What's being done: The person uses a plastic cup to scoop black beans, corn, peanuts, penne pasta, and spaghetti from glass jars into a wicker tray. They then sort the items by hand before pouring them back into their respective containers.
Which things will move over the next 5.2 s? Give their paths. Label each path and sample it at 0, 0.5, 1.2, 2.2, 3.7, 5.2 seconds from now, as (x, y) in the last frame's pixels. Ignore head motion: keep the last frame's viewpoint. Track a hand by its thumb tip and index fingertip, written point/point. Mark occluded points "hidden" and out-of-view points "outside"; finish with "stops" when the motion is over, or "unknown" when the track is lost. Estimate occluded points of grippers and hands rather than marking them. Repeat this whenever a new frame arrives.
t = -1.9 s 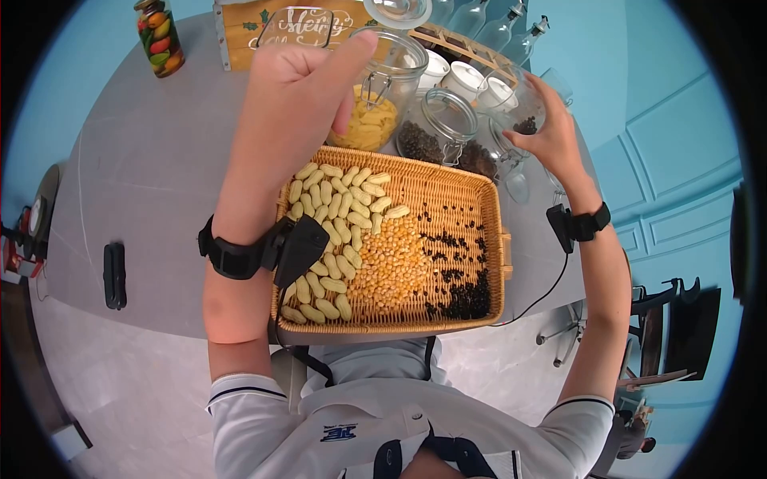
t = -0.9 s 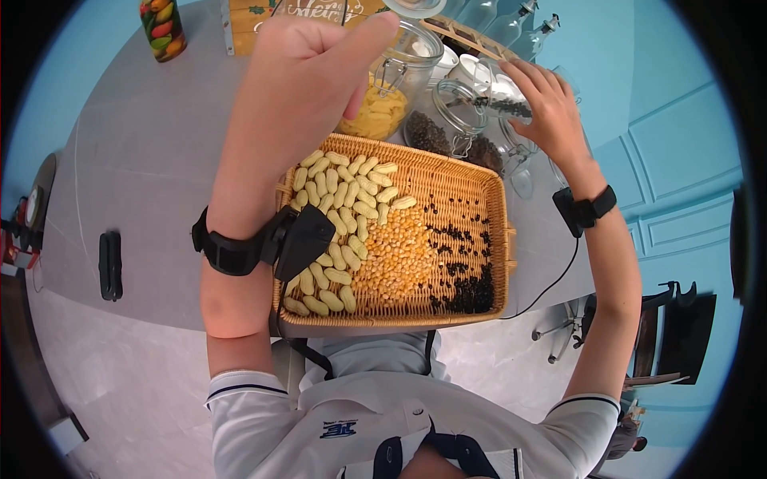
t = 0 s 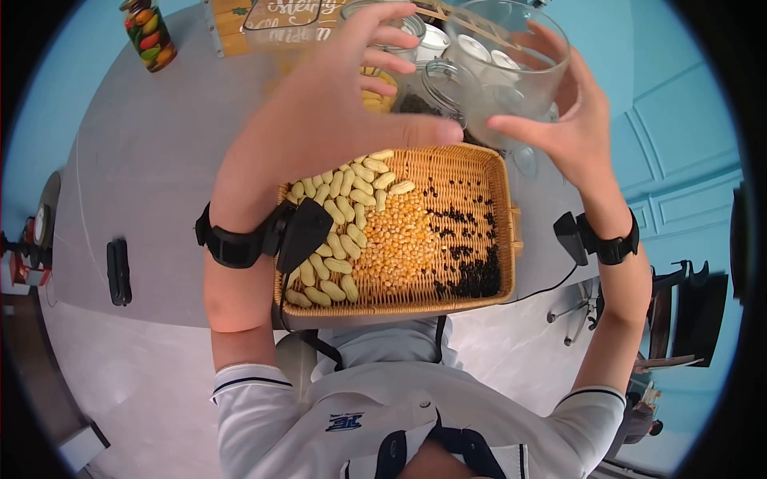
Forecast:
clear plastic cup: (509, 72) (455, 106) (455, 171) (454, 181) (433, 155) (448, 170)
left hand: (461, 123)/(407, 15) (442, 195)/(453, 35) (438, 224)/(454, 128) (440, 232)/(454, 136) (419, 209)/(431, 108) (432, 225)/(446, 126)
right hand: (490, 122)/(528, 22) (453, 203)/(492, 59) (484, 288)/(466, 282) (477, 225)/(469, 221) (489, 186)/(484, 172) (488, 221)/(480, 213)

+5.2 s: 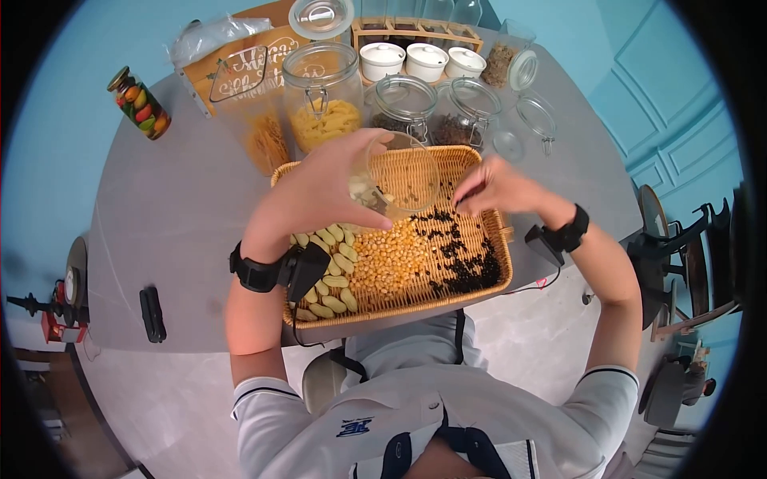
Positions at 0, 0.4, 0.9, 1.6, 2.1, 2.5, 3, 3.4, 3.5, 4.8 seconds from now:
clear plastic cup: (394, 176) (402, 186) (395, 184) (402, 181) (394, 180) (385, 167) (391, 164) (385, 164) stops
bunch of black beans: (363, 198) (381, 207) (377, 203) (372, 198) (377, 189) (369, 175) stops
left hand: (389, 228)/(387, 138) (398, 236)/(396, 145) (389, 238)/(402, 152) (393, 228)/(398, 143) (388, 224)/(397, 141) (381, 213)/(384, 132) (386, 209)/(383, 132) (385, 214)/(383, 134) (382, 212)/(381, 129) (374, 212)/(385, 120)
right hand: (463, 213)/(456, 207) (417, 182)/(408, 169) (397, 195)/(389, 184) (455, 291)/(444, 277) (472, 272)/(464, 271) (473, 266)/(463, 261) (453, 178)/(444, 169) (393, 175)/(378, 166) (394, 179)/(377, 168) (479, 263)/(461, 262)

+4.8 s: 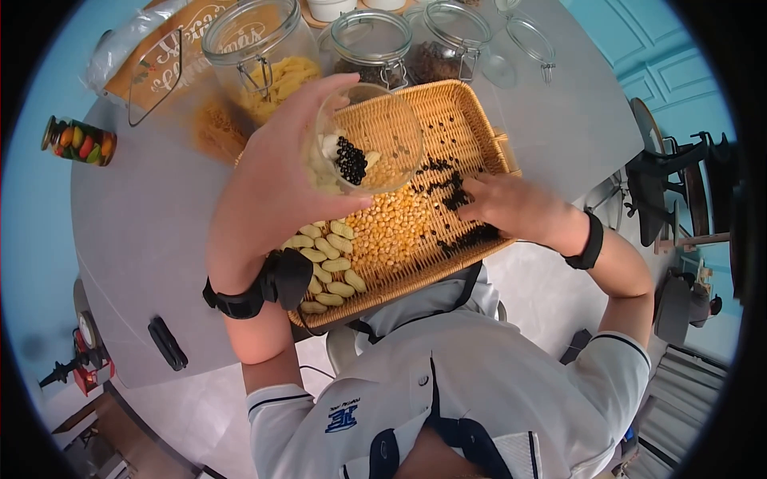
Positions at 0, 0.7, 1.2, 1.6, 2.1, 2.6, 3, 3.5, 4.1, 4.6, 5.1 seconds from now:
clear plastic cup: (364, 140) (375, 148) (376, 147) (369, 150) (372, 153) (361, 153) (363, 152) (366, 151) (372, 157) (371, 153) (409, 119)
bunch of black beans: (350, 160) (357, 165) (359, 166) (352, 165) (338, 174) (332, 176) (338, 170) (343, 171) (344, 179) (349, 173) (419, 142)
left hand: (367, 202)/(354, 77) (381, 212)/(374, 89) (381, 210)/(374, 90) (381, 211)/(376, 90) (376, 213)/(372, 93) (368, 214)/(364, 93) (364, 213)/(363, 93) (367, 213)/(366, 94) (376, 217)/(371, 96) (382, 222)/(368, 97) (435, 196)/(359, 56)
right hand: (491, 214)/(471, 215) (472, 214)/(462, 208) (422, 152)/(399, 135) (392, 176)/(368, 170) (443, 162)/(434, 151) (467, 252)/(455, 240) (487, 231)/(485, 230) (485, 219)/(477, 215) (422, 162)/(402, 150) (384, 195)/(374, 178) (398, 220)/(445, 52)

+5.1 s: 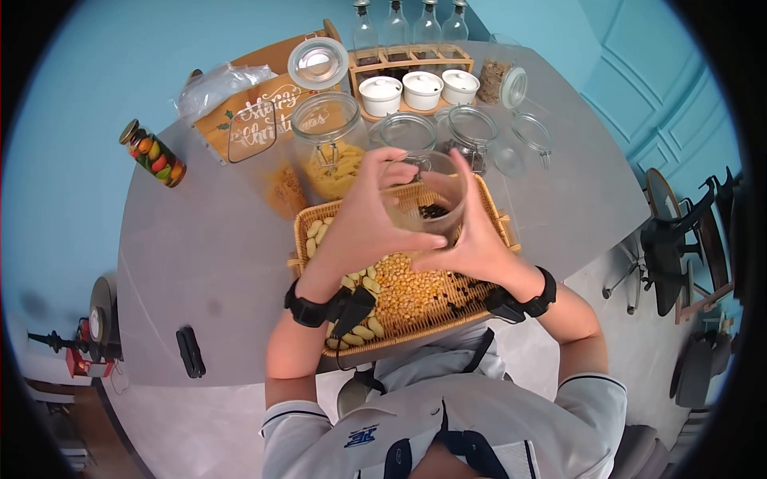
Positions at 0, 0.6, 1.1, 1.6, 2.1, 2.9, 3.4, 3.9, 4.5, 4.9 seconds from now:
clear plastic cup: (425, 196) (465, 102) (449, 97) (432, 98) (441, 104) (390, 192) (398, 202) (401, 211) (401, 219) (404, 224)
bunch of black beans: (431, 212) (482, 115) (455, 111) (412, 132) hidden hidden hidden hidden hidden hidden
left hand: (438, 246)/(397, 153) (295, 215)/(292, 245) (278, 227)/(279, 260) (275, 226)/(286, 269) (324, 217)/(327, 236) (404, 244)/(378, 156) (406, 248)/(389, 163) (400, 255)/(394, 172) (402, 259)/(400, 183) (402, 260)/(402, 188)
right hand: (415, 266)/(453, 151) (467, 132)/(460, 64) (463, 121)/(428, 75) (461, 112)/(412, 87) (445, 139)/(444, 68) (450, 255)/(441, 216) (474, 287)/(469, 275) (495, 290)/(485, 289) (495, 293)/(490, 293) (465, 237)/(459, 235)

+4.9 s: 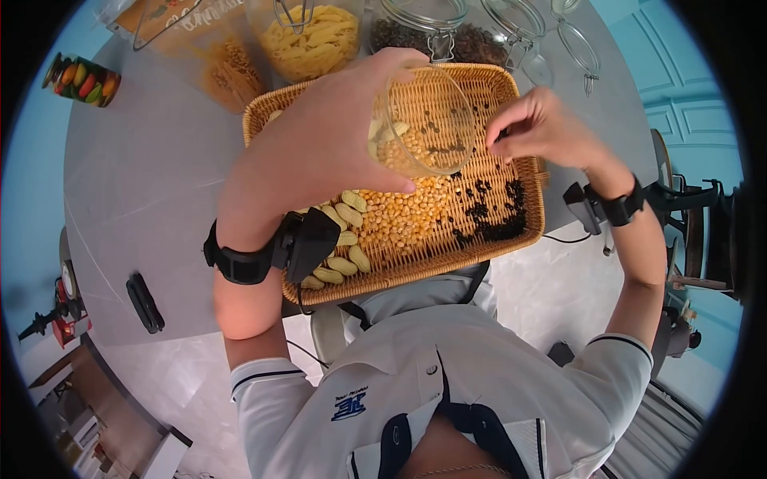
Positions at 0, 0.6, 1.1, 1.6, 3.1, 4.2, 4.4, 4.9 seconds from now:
clear plastic cup: (422, 122) (417, 126) (398, 151) (367, 126) hidden hidden hidden hidden
left hand: (412, 180)/(424, 64) (413, 182)/(424, 66) (395, 178)/(406, 74) (374, 175)/(372, 46) unknown
right hand: (496, 152)/(488, 147) (427, 146)/(417, 132) (457, 227)/(452, 216) (448, 250)/(445, 246) (454, 252)/(458, 248) (457, 246)/(443, 238) (460, 251)/(453, 245) (464, 244)/(444, 242)

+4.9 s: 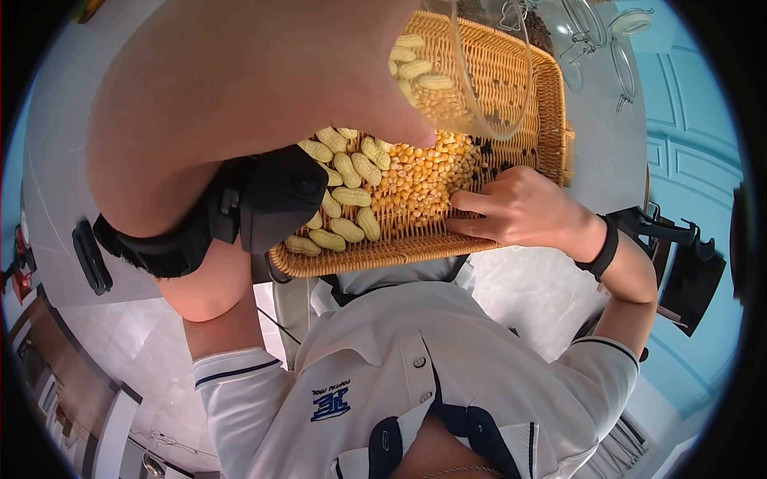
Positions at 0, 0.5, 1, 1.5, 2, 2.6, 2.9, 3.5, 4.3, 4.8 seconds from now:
clear plastic cup: hidden hidden hidden hidden hidden hidden hidden (399, 29) (356, 86) (359, 92)
right hand: (484, 225)/(463, 219) (480, 230)/(462, 227) (475, 230)/(464, 223) (471, 226)/(464, 212) (470, 233)/(481, 218) (478, 227)/(467, 212) (482, 225)/(464, 207) (483, 233)/(472, 224) (482, 224)/(474, 213) (482, 225)/(475, 216)

